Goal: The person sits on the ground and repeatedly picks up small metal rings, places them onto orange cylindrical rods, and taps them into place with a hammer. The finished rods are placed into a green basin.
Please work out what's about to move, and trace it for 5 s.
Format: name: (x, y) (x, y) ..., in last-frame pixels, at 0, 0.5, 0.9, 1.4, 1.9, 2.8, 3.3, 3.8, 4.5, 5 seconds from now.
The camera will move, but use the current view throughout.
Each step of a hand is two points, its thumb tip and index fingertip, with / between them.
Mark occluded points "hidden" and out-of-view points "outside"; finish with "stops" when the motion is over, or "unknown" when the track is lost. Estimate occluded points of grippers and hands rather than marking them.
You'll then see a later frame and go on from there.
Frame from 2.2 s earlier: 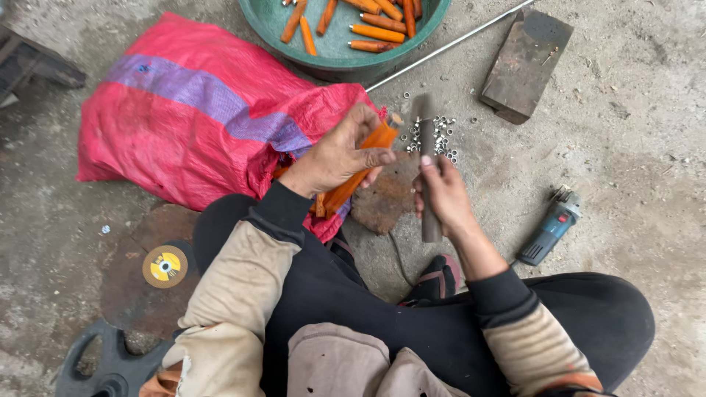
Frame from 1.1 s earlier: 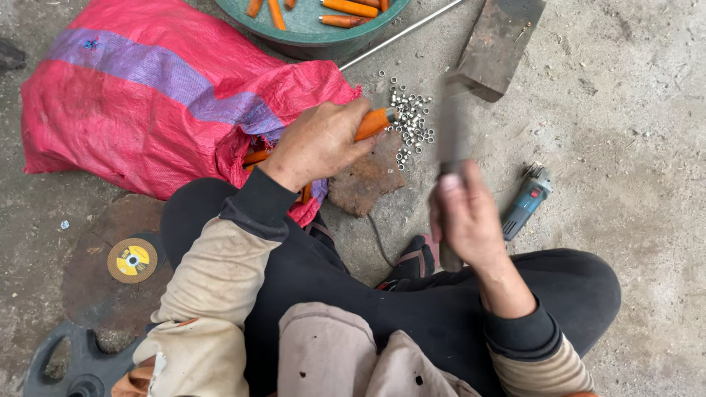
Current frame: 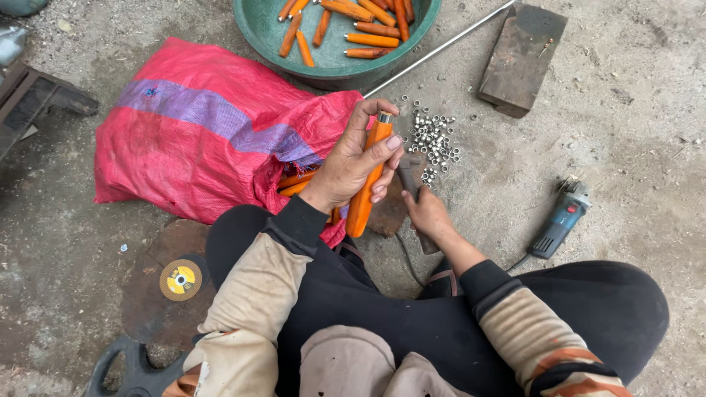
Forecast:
claw hammer: (414, 193) (404, 192) (399, 201) stops
orange rod: (370, 176) (363, 175) (356, 159) (362, 160) hidden hidden (381, 39) (381, 39) hidden hidden
orange rod: hidden hidden hidden hidden hidden (340, 183) (385, 150) (411, 155) (387, 154) (383, 157)
small metal ring: (384, 117) (361, 112) (336, 110) (342, 113) hidden hidden hidden hidden hidden hidden
small metal ring: hidden hidden hidden hidden hidden hidden (434, 125) (470, 158) hidden hidden
left hand: (395, 144)/(396, 115) (339, 110)/(373, 114) (322, 109)/(339, 113) (329, 109)/(347, 112) (330, 167)/(338, 171) (350, 182)/(348, 187) (390, 162)/(374, 154) (419, 177)/(408, 162) (395, 165)/(378, 158) (385, 168)/(374, 160)
right hand: (404, 193)/(417, 196) (389, 183)/(399, 180) (363, 178)/(355, 178) (371, 176)/(364, 178) (432, 57)/(436, 64) (445, 155)/(452, 154) (437, 134)/(437, 115) (469, 170)/(471, 148) (470, 177)/(473, 174) (422, 172)/(423, 158)

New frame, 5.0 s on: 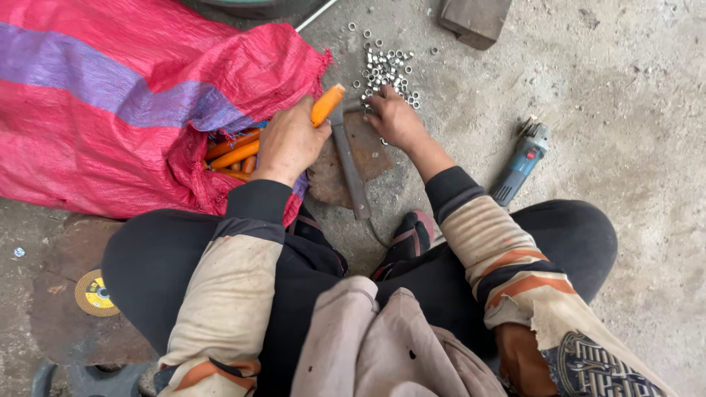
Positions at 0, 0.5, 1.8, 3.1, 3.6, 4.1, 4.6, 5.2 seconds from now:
claw hammer: (346, 160) (346, 160) (362, 132) (423, 102) (410, 103) (401, 114) (424, 122) (404, 122)
orange rod: (322, 109) (342, 110) (321, 98) (356, 91) (351, 94) (352, 96) (341, 113) (342, 99)
small metal ring: hidden (380, 81) (321, 79) (359, 79) (355, 83) (345, 71) (333, 55) (341, 88)
left hand: (327, 124)/(312, 114) (350, 124)/(336, 109) (353, 98)/(338, 101) (374, 92)/(371, 86) (373, 100)/(371, 90) (374, 95)/(368, 94) (359, 86)/(344, 73) (367, 97)/(359, 99)
right hand: (369, 119)/(369, 102) (388, 91)/(383, 71) (358, 156)/(376, 142) (411, 163)/(435, 160) (401, 162)/(425, 163) (394, 167)/(420, 162) (412, 144)/(418, 155) (396, 161)/(415, 165)

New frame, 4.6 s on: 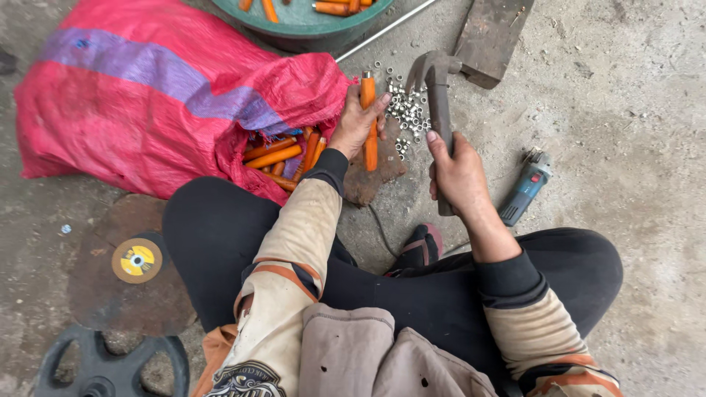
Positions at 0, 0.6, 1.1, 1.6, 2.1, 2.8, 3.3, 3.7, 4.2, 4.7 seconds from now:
claw hammer: (439, 121) (424, 119) (406, 122) (399, 132) (423, 144) (386, 167) (390, 176) stops
small metal ring: (367, 75) (371, 103) (370, 91) (370, 79) (370, 66) (346, 79) hidden hidden hidden hidden
left hand: (387, 98)/(374, 91) (392, 111)/(385, 114) (396, 116)/(390, 115) (395, 110)/(392, 106) (384, 106)/(375, 104) (350, 100)/(360, 104) (311, 97)/(319, 99) (290, 176)/(277, 164) (302, 169)/(294, 156) (312, 82)/(316, 90)
right hand: (429, 134)/(434, 150) (416, 145)/(432, 155) (404, 150)/(427, 151) (402, 160)/(426, 162) (413, 150)/(425, 166) (393, 156)/(402, 162) (425, 157)/(427, 161) (418, 135)/(421, 131) (412, 134)/(419, 131) (436, 49)/(431, 53)

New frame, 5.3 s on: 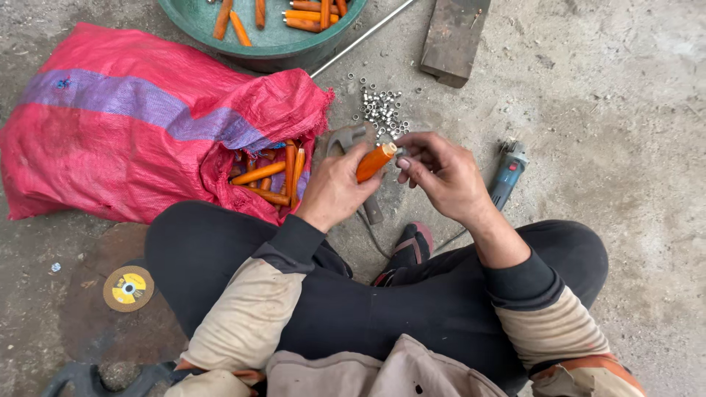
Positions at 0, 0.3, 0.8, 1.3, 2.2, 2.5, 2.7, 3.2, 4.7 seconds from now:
claw hammer: (362, 176) (362, 176) (362, 176) (372, 165) (385, 133) (379, 149) (386, 138) (396, 137) (369, 194)
orange rod: (370, 165) (372, 167) (372, 173) (322, 115) hidden hidden hidden (357, 126) hidden
small metal ring: (400, 152) (403, 149) (398, 163) (317, 97) hidden hidden hidden (357, 116) hidden
left hand: (379, 175)/(370, 144) (379, 180)/(370, 159) (375, 188)/(369, 162) (341, 111)/(331, 111) (374, 126)/(370, 121) (371, 136)/(372, 117) (378, 133)/(373, 127) (371, 127)/(359, 114) (277, 41)/(285, 45)
right hand: (404, 163)/(401, 141) (408, 160)/(405, 140) (401, 172)/(397, 154) (367, 185)/(382, 154) (391, 156)/(409, 158) (380, 166)/(401, 164) (392, 160)/(410, 163) (394, 154)/(410, 163) (390, 170)/(394, 177)

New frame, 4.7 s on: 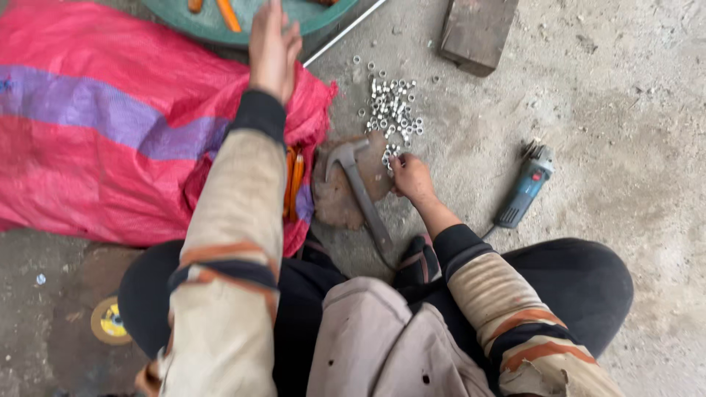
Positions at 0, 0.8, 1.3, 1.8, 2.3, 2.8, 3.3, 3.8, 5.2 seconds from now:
claw hammer: (361, 190) (361, 190) (361, 190) (361, 190) (361, 190) (361, 190) (382, 186) (428, 139) (399, 177)
orange rod: hidden (290, 166) (273, 106) (366, 156) (377, 174) (402, 177) (349, 159) (360, 152) hidden
small metal ring: hidden hidden (395, 68) (439, 180) (447, 187) (427, 140) (349, 136) (364, 132) hidden
left hand: (267, 8)/(277, 11) (296, 175)/(286, 163) (248, 84)/(258, 92) (335, 120)/(343, 123) (344, 133)/(357, 131) (369, 146)/(389, 149) (374, 142)/(365, 141) (382, 131)/(370, 137) (381, 142)/(378, 122)
right hand: (393, 161)/(397, 167) (389, 110)/(397, 104) (393, 66)/(399, 61) (434, 193)/(445, 171) (440, 198)/(448, 176) (394, 182)/(406, 157) (371, 182)/(386, 157) (423, 156)/(432, 149) (392, 203)/(418, 196)

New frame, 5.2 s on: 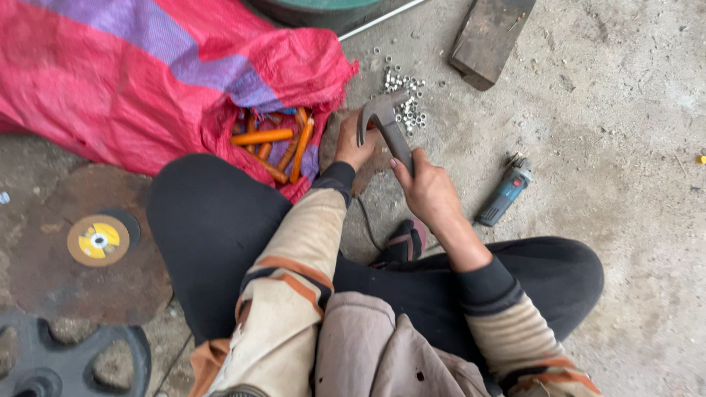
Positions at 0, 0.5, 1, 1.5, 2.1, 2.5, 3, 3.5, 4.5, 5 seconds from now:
claw hammer: (395, 141) (394, 143) (391, 144) (401, 150) (424, 133) (455, 125) (434, 131) (420, 153) (353, 188) (353, 188)
orange rod: hidden hidden hidden (366, 118) (368, 113) (377, 124) (380, 123) (337, 125) hidden hidden
small metal ring: hidden hidden hidden (369, 66) (371, 107) (383, 118) (353, 104) (322, 91) hidden hidden
left hand: (377, 124)/(377, 105) (374, 123)/(374, 106) (372, 124)/(372, 104) (383, 95)/(369, 89) (392, 114)/(380, 117) (395, 128)/(387, 125) (396, 128)/(397, 121) (351, 110)/(341, 112) (299, 106)/(302, 116) (280, 152)/(274, 140)
right hand: (388, 159)/(410, 158) (392, 161)/(412, 160) (387, 162)/(408, 163) (395, 145)/(400, 162) (420, 139)/(424, 144) (438, 155)/(449, 156) (421, 161)/(440, 162) (414, 149)/(417, 164) (406, 136)/(407, 141) (391, 108)/(397, 104)

